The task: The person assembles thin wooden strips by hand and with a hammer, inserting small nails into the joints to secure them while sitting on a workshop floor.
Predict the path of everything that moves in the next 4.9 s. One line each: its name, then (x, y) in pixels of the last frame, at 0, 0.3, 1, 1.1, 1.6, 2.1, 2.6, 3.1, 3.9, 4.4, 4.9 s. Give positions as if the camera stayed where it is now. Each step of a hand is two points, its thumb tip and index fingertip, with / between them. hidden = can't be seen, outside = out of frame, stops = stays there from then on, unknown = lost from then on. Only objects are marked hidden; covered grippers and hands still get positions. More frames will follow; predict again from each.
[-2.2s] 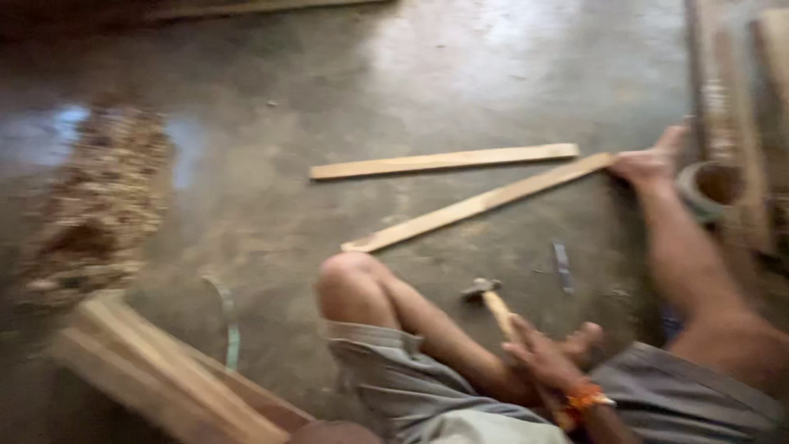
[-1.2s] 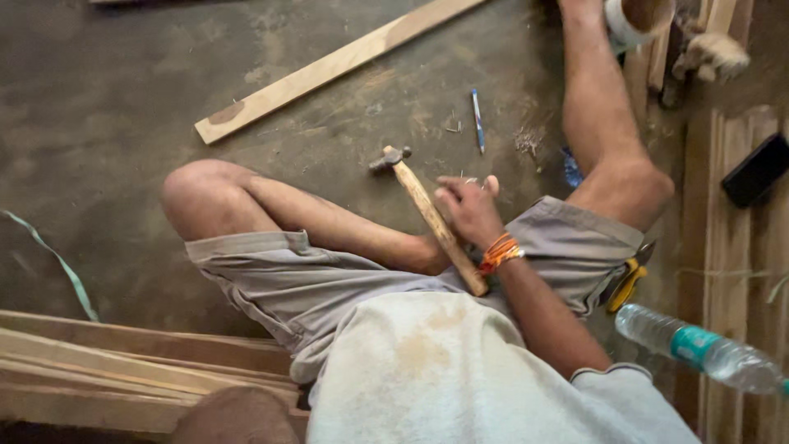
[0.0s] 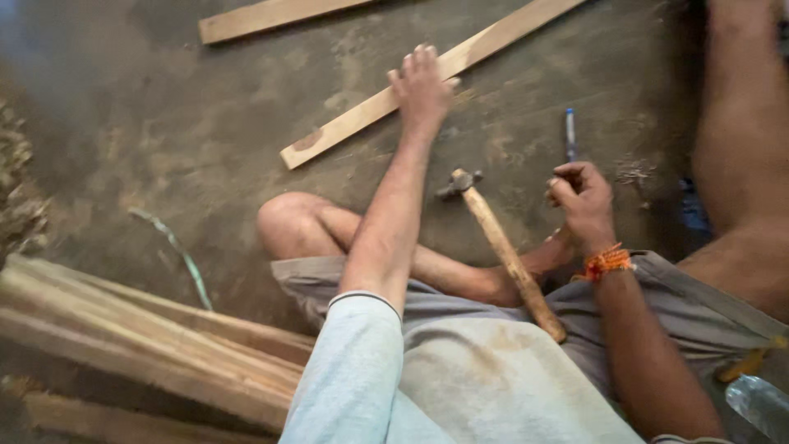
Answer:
thin wooden strip with a dark knot: (441, 68) (409, 79) (379, 115) (377, 116) (345, 114) (320, 108) (298, 114) stops
small metal nail: hidden hidden (528, 174) (514, 177) (453, 143) hidden hidden hidden hidden hidden hidden
left hand: (456, 79)/(426, 43) (422, 81)/(410, 61) (361, 129)/(354, 115) (362, 129)/(355, 115) (376, 110)/(372, 100) (381, 103)/(368, 94) (381, 103)/(366, 97) (383, 104)/(366, 100) (384, 104)/(369, 106) (383, 102)/(375, 106) (377, 98)/(376, 99)
right hand: (556, 179)/(560, 172) (550, 187)/(554, 163) (547, 189)/(546, 174) (534, 189)/(527, 176) (467, 142)/(463, 134) (413, 96)/(416, 87) (388, 88)/(390, 87) (385, 88)/(389, 90) (385, 88)/(392, 93) (384, 91)/(381, 94) (381, 92)/(381, 97)

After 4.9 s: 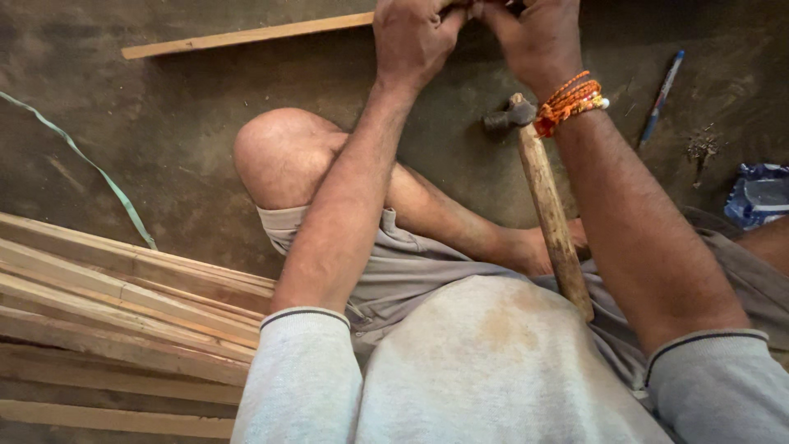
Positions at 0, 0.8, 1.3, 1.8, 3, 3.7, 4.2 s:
wooden-handled hammer: (546, 202) (541, 164) (525, 91) (523, 94) (516, 88) (548, 94) (533, 78)
thin wooden strip with a dark knot: (348, 21) (372, 21) (377, 29) (379, 25) (373, 28) (369, 18) (366, 28)
left hand: (468, 4)/(465, 5) (475, 14)/(468, 9) (472, 11)/(468, 7) (473, 17)/(469, 4) (472, 14)/(468, 8) (471, 20)/(445, 11) (467, 21)/(446, 13)
right hand: (482, 0)/(479, 9) (531, 209)/(551, 157) (518, 149)/(553, 76) (523, 148)/(562, 80) (520, 144)/(547, 74) (539, 158)/(583, 93) (527, 136)/(560, 72)

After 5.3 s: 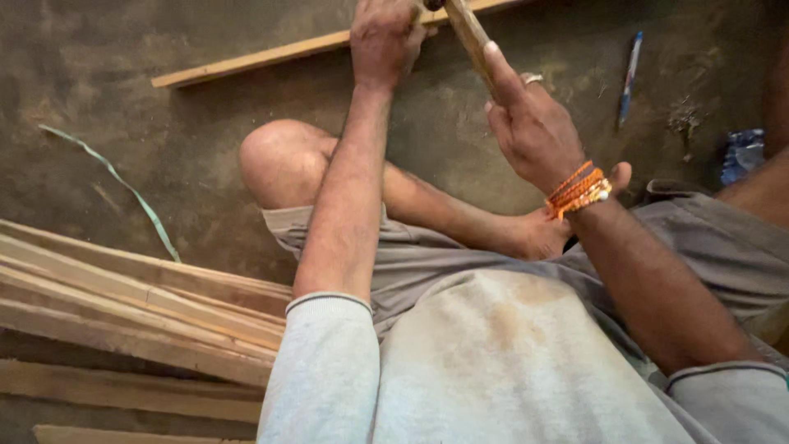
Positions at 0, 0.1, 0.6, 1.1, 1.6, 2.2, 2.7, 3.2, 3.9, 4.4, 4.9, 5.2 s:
wooden-handled hammer: (488, 68) (498, 67) (506, 67) (508, 68) (506, 154) stops
thin wooden strip with a dark knot: (353, 37) (351, 35) (353, 26) (360, 23) (349, 34) (344, 31) (353, 15) outside outside outside outside outside
left hand: (435, 25)/(418, 16) (434, 22)/(419, 11) (441, 15)/outside (438, 6)/outside (340, 45)/(326, 22) (470, 52)/(471, 6) (486, 22)/(492, 11) (485, 12)/outside outside outside outside outside
right hand: (494, 110)/(498, 42) (497, 117)/(507, 51) (500, 117)/(524, 56) (503, 113)/(525, 47) (528, 160)/(529, 134) (588, 61)/(587, 51) (654, 28)/(651, 44) outside (771, 145)/(763, 141) outside (746, 187)/(751, 188) (757, 185)/(762, 187)

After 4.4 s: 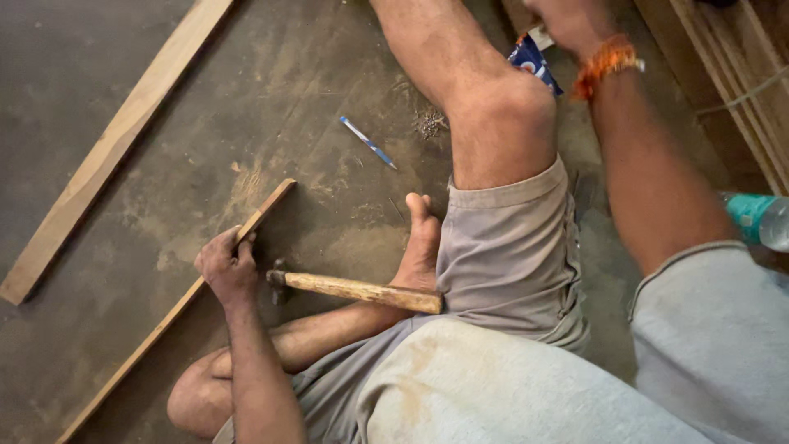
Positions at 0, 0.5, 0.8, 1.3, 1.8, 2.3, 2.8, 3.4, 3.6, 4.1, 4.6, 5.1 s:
thin wooden strip with a dark knot: (179, 306) (180, 297) (175, 309) (183, 311) (180, 310) (177, 327) (179, 349) (167, 366) (170, 361) (172, 356) (173, 357) (167, 362)
small metal nail: hidden hidden hidden hidden (590, 99) (571, 143) hidden hidden hidden hidden hidden hidden
left hand: (248, 235)/(238, 228) (246, 231)/(236, 226) (251, 229)/(239, 222) (257, 231)/(247, 224) (257, 231)/(245, 224) (255, 241)/(243, 233) (256, 250)/(235, 250) (248, 250)/(229, 252) (251, 248)/(234, 252) (254, 244)/(236, 246) (255, 241)/(237, 244) (244, 247)/(234, 245)
right hand: (542, 20)/(546, 16) (577, 104)/(585, 97) (581, 99)/(588, 93) (554, 117)/(558, 107) (594, 104)/(602, 96) (576, 152)/(591, 122) (316, 221)/(313, 215) (257, 231)/(253, 228) (257, 232)/(253, 230) (254, 232)/(248, 232) (247, 239)/(240, 240) (255, 238)/(246, 236)

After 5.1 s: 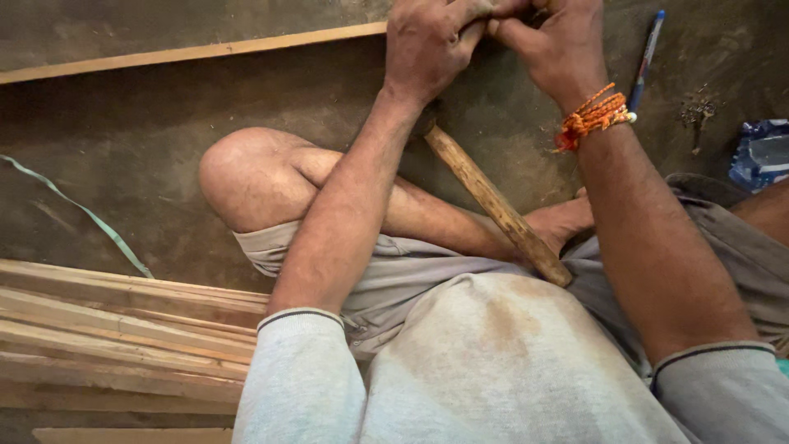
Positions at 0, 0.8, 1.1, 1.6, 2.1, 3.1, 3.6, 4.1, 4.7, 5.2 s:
wooden-handled hammer: (488, 196) (488, 197) (543, 176) (563, 122) (560, 108) (570, 98) (586, 105) (576, 114) (571, 111) (600, 117)
thin wooden strip with a dark knot: (247, 46) (258, 49) (255, 48) (260, 49) (257, 47) (253, 35) (251, 30) (255, 32) (256, 39) (258, 31)
right hand: (499, 25)/(495, 12) (483, 213)/(490, 190) (532, 220)/(551, 175) (546, 168)/(584, 101) (548, 160)/(585, 94) (557, 141)/(591, 75) (559, 143)/(606, 85) (549, 152)/(593, 98) (541, 144)/(584, 87) (552, 145)/(611, 97)

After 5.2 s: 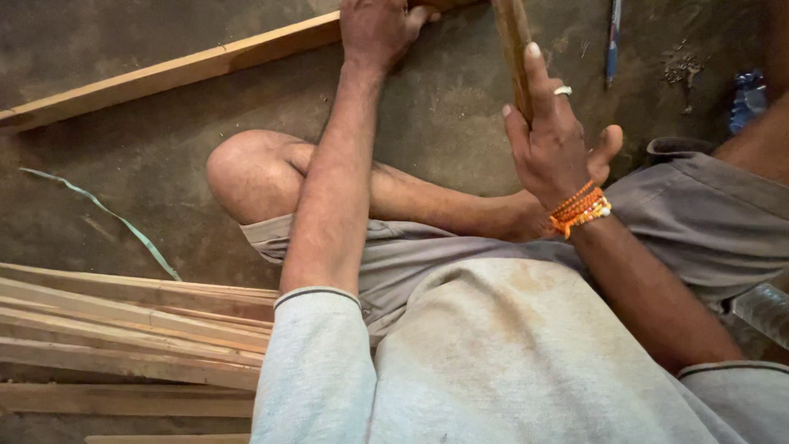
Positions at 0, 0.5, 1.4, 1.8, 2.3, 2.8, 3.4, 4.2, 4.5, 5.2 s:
wooden-handled hammer: (520, 64) (497, 60) (507, 321) stops
thin wooden strip with a dark knot: (240, 55) (237, 70) (273, 149) (237, 213) (257, 217) (236, 210) (168, 187) (179, 313) (181, 303) (186, 314)
left hand: (435, 13)/(413, 2) (432, 16)/outside (424, 178)/(417, 161) (391, 254)/(386, 246) (385, 270)/(379, 260) (382, 253)/(355, 219) (124, 123)/(122, 131) (171, 296)/(160, 306) (171, 285)/(137, 314) (130, 297)/(129, 317)
right hand: (508, 113)/(541, 54) (496, 106)/(517, 43) (565, 195)/(528, 174) (533, 287)/(500, 262) (500, 273)/(461, 254) (471, 245)/(440, 226) (433, 288)/(383, 238) (397, 199)/(366, 153) (397, 197)/(369, 154) (402, 193)/(377, 150)

